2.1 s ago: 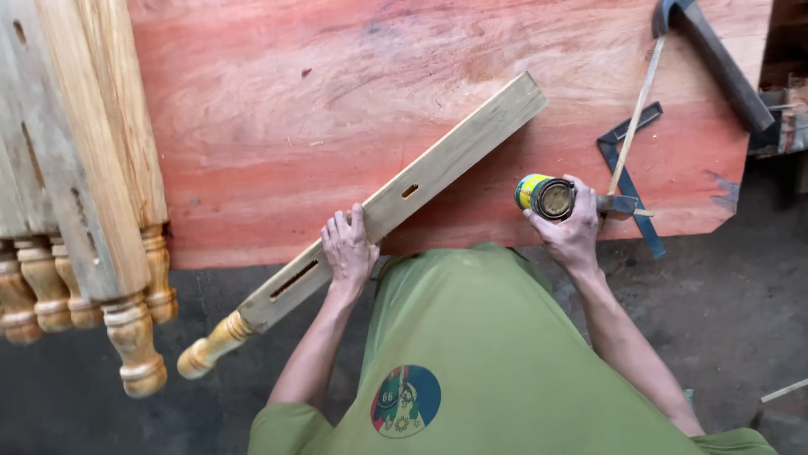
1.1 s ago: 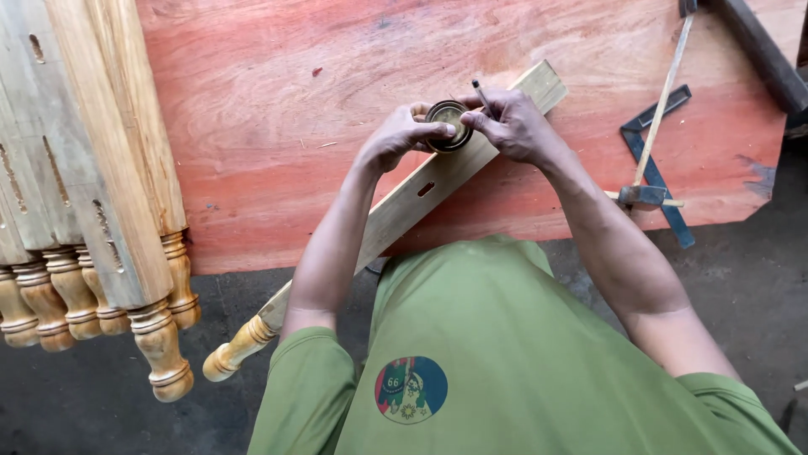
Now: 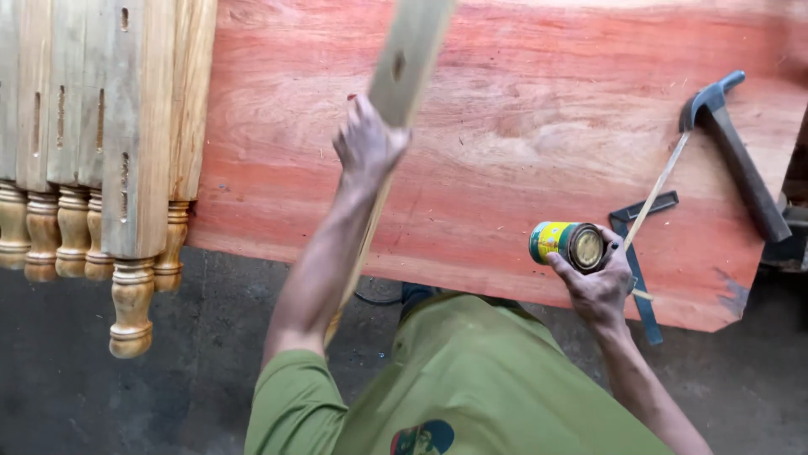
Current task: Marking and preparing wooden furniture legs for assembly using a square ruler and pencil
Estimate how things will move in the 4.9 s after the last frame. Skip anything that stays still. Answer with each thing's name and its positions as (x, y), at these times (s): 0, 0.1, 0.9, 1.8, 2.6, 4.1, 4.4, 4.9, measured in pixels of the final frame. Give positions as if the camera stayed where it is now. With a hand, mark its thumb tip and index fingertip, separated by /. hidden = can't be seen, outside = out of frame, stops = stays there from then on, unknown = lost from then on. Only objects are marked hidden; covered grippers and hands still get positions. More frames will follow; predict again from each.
wooden furniture leg with turned foot: (385, 120) (373, 110) (472, 150) (461, 139) stops
small tin can with yellow label: (568, 245) (573, 251) (609, 249) (482, 254) (384, 269) stops
dark pencil: (612, 249) (622, 254) hidden hidden (410, 261) (408, 251) (410, 254) (407, 248)
left hand: (411, 122)/(362, 95) (393, 45)/(329, 26) (415, 165)/(433, 166) (399, 256)/(368, 237) (388, 281)/(370, 261) (381, 271)/(369, 260) (385, 275)/(369, 264) (387, 275)/(370, 262)
right hand: (552, 256)/(594, 230) (559, 260)/(596, 234) (588, 272)/(627, 219) (475, 277)/(485, 230) (389, 276)/(389, 247) (385, 274)/(386, 251) (390, 277)/(389, 257) (383, 271)/(386, 247)

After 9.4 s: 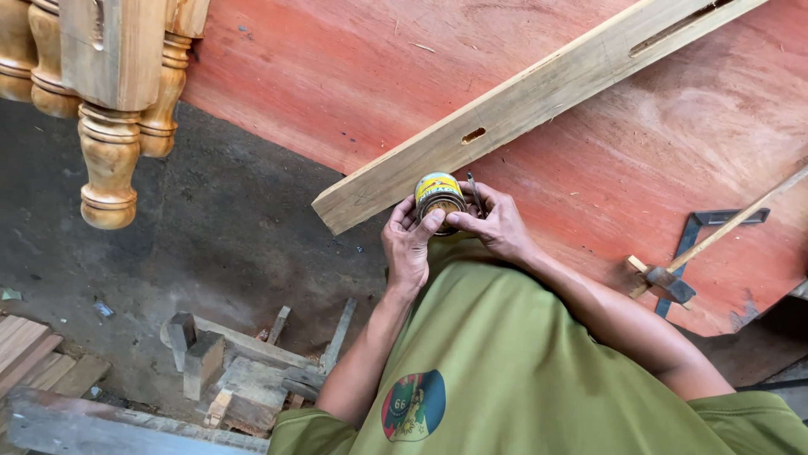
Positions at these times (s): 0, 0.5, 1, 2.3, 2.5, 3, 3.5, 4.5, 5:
wooden furniture leg with turned foot: (586, 66) (586, 66) (586, 66) (586, 66) (586, 66) (586, 66) (586, 66) (597, 64) (593, 128)
small tin can with yellow label: (439, 203) (441, 203) (443, 205) (441, 203) (439, 205) (439, 205) (460, 227) (620, 217) (620, 217)
dark pencil: (476, 193) (490, 186) (470, 161) (468, 167) (477, 171) (477, 172) (516, 197) (707, 52) outside
left hand: (444, 212)/(420, 193) (441, 209)/(419, 193) (440, 210)/(418, 193) (440, 209)/(418, 195) (440, 210)/(419, 195) (440, 210)/(419, 195) (468, 243)/(437, 217) (338, 214)/(355, 196) (234, 187)/(264, 164)
right hand: (447, 218)/(452, 186) (471, 205)/(471, 178) (455, 160)/(447, 161) (456, 167)/(447, 169) (471, 172)/(461, 173) (469, 172)/(459, 173) (508, 204)/(514, 212) (611, 103)/(603, 6) (640, 167)/(664, 100)

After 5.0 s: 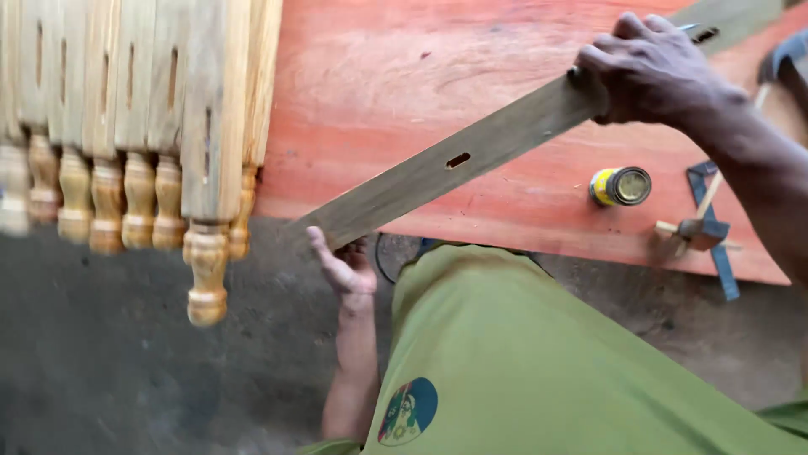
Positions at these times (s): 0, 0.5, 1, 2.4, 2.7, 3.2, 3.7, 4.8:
wooden furniture leg with turned foot: (555, 107) (608, 267) (744, 351) (661, 286) stops
small tin can with yellow label: (620, 187) (620, 187) (620, 187) (620, 187) (620, 187) (620, 187) (626, 149) (693, 67)
dark pencil: (682, 29) (688, 333) hidden hidden hidden hidden hidden hidden
wooden marking gauge with long stem: (703, 217) (703, 217) (703, 217) (703, 217) (703, 217) (702, 202) (682, 183) hidden
wooden furniture leg with turned foot: (217, 88) (217, 88) (217, 88) (217, 88) (217, 88) (217, 88) (217, 88) (237, 50)
left hand: (311, 232)/(328, 216) (468, 60)/(493, 63) outside (562, 308)/(546, 286) (536, 293)/(517, 271) (582, 270)/(566, 229) (631, 171)/(631, 124) (258, 133)/(182, 115)
right hand: (602, 118)/(590, 67) (643, 344)/(694, 318) (700, 387)/(754, 402) (729, 308)/(772, 313) (743, 333)/(806, 328) (689, 245)/(748, 220) (705, 223)/(718, 197) (701, 134)/(703, 143)

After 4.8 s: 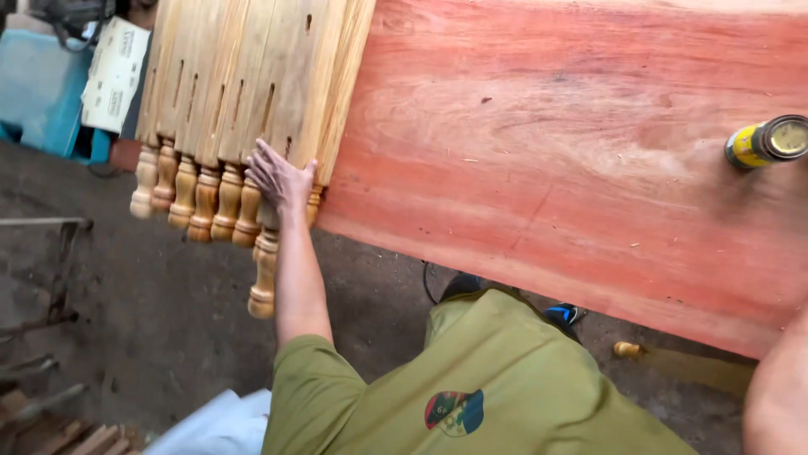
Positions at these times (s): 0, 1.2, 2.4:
wooden furniture leg with turned foot: (303, 101) outside outside
left hand: (317, 163)/(259, 145) (698, 444)/(666, 421) (799, 361)/outside

